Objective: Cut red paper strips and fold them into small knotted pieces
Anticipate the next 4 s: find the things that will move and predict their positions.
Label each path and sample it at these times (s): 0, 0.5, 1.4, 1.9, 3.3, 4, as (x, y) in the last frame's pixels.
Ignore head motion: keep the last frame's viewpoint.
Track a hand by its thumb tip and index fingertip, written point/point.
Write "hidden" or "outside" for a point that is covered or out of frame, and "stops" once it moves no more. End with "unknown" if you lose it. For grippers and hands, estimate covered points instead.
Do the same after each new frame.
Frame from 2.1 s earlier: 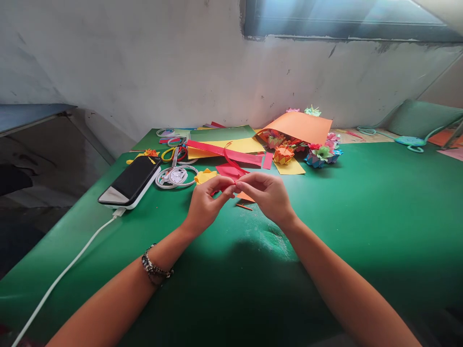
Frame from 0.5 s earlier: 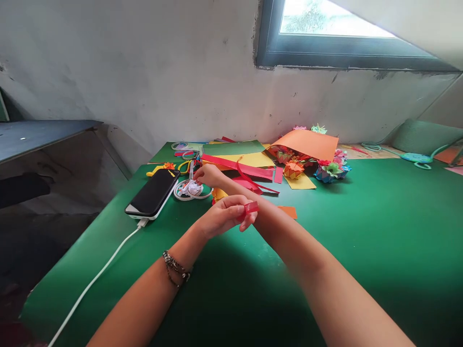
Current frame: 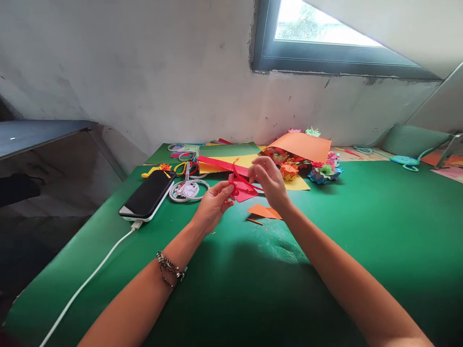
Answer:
creased red paper strip: (232, 185) (233, 193) (238, 193) (238, 194) (244, 191) (244, 189)
left hand: (238, 185)/(235, 186) (240, 189)/(235, 192) (243, 190)/(236, 192) (244, 190)/(235, 193) (242, 194)/(238, 192) (237, 190)/(233, 188)
right hand: (253, 166)/(253, 166) (238, 193)/(237, 190) (240, 194)/(238, 192) (242, 195)/(241, 193) (253, 186)/(251, 185) (263, 184)/(257, 185)

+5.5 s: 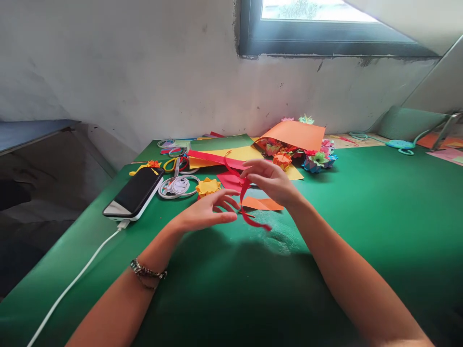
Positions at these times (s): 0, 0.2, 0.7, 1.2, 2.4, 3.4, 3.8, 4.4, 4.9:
creased red paper strip: (246, 207) (241, 201) (230, 206) (229, 207) (228, 210) (237, 191) (245, 183) (265, 183) (237, 185)
left hand: (239, 217)/(241, 198) (239, 193)/(235, 191) (240, 196)/(235, 193) (241, 197)/(235, 198) (237, 202)/(236, 204) (234, 199)/(236, 204) (234, 195)/(237, 204) (234, 187)/(232, 185) (233, 192)/(234, 189)
right hand: (247, 175)/(242, 167) (231, 191)/(228, 183) (233, 182)/(227, 185) (230, 191)/(227, 189) (235, 186)/(235, 179) (257, 164)/(254, 166) (266, 160)/(264, 160) (261, 164)/(261, 163) (247, 172)/(244, 172)

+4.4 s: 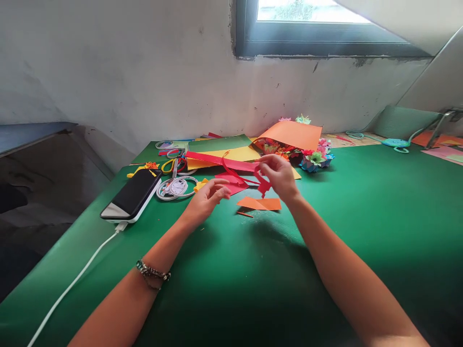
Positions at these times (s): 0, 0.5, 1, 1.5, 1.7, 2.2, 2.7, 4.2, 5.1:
creased red paper strip: (262, 183) (234, 185) (240, 179) (243, 177) (246, 185) (229, 198) (236, 198) (249, 196) (256, 190)
left hand: (231, 187)/(229, 185) (230, 192)/(231, 189) (228, 189)/(228, 200) (221, 185)/(226, 185) (231, 197)/(237, 201) (234, 196)/(230, 209) (230, 198)/(227, 211) (156, 167)/(161, 178) (168, 174)/(164, 187)
right hand: (258, 164)/(259, 163) (245, 173)/(242, 172) (268, 165)/(261, 163) (280, 160)/(273, 158) (283, 160)/(272, 160) (226, 205)/(217, 201) (234, 192)/(234, 196) (238, 181)/(241, 185) (243, 173)/(243, 177)

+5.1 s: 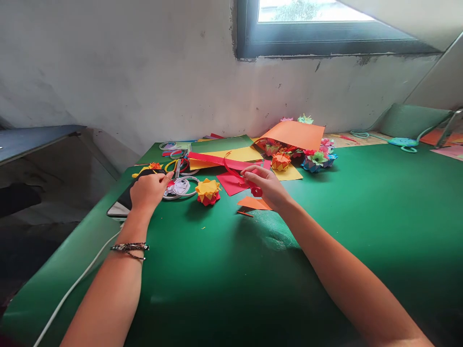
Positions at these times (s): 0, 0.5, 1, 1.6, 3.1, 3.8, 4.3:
creased red paper strip: (255, 190) (256, 192) (257, 192) (257, 192) (230, 187) (230, 183) (226, 169)
small red paper piece: (171, 183) (168, 179) (176, 182) (179, 188) stops
left hand: (171, 174)/(167, 186) (176, 176)/(171, 185) (181, 183)/(178, 189) (179, 187)/(176, 190) (237, 188)/(235, 191) (219, 186)/(225, 186) (187, 169)/(191, 163)
right hand: (242, 173)/(243, 177) (242, 173)/(243, 178) (242, 174)/(241, 178) (241, 175)/(240, 179) (248, 171)/(251, 177) (245, 176)/(251, 175) (257, 167)/(255, 167)

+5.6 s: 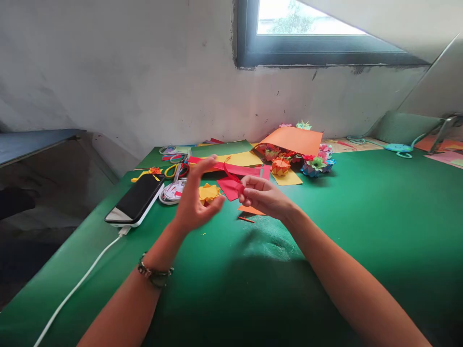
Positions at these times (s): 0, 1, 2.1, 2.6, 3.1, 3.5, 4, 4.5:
creased red paper strip: (237, 188) (225, 190) (192, 184) stops
long red paper strip: (230, 174) (230, 174) (241, 181) (239, 187) (222, 197) (209, 228) (220, 214) (227, 212)
left hand: (225, 194)/(215, 160) (222, 185)/(225, 188) (178, 174)/(176, 158) (231, 192)/(247, 183) (229, 186)/(233, 193) (231, 183)/(227, 205) (226, 184)/(221, 180) (232, 188)/(228, 189)
right hand: (243, 191)/(243, 190) (238, 203)/(236, 206) (251, 188)/(250, 188) (238, 187)/(239, 199) (253, 177)/(248, 182) (230, 195)/(228, 187) (237, 186)/(240, 187) (234, 188)/(232, 190)

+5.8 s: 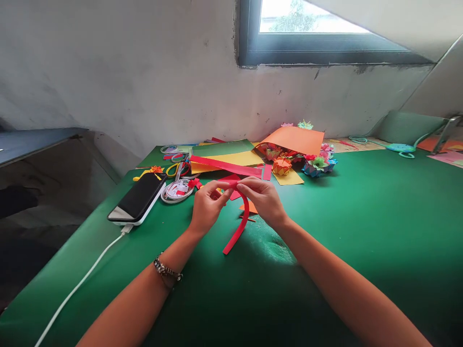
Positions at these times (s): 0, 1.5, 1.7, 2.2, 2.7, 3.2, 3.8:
long red paper strip: (245, 212) (234, 186) (234, 188) (234, 190) (235, 190) (236, 188) (239, 188)
right hand: (237, 185)/(232, 188) (234, 190)/(231, 193) (233, 191)/(235, 198) (232, 192)/(242, 202) (234, 190)/(239, 197) (235, 192)/(237, 196) (234, 193)/(250, 202)

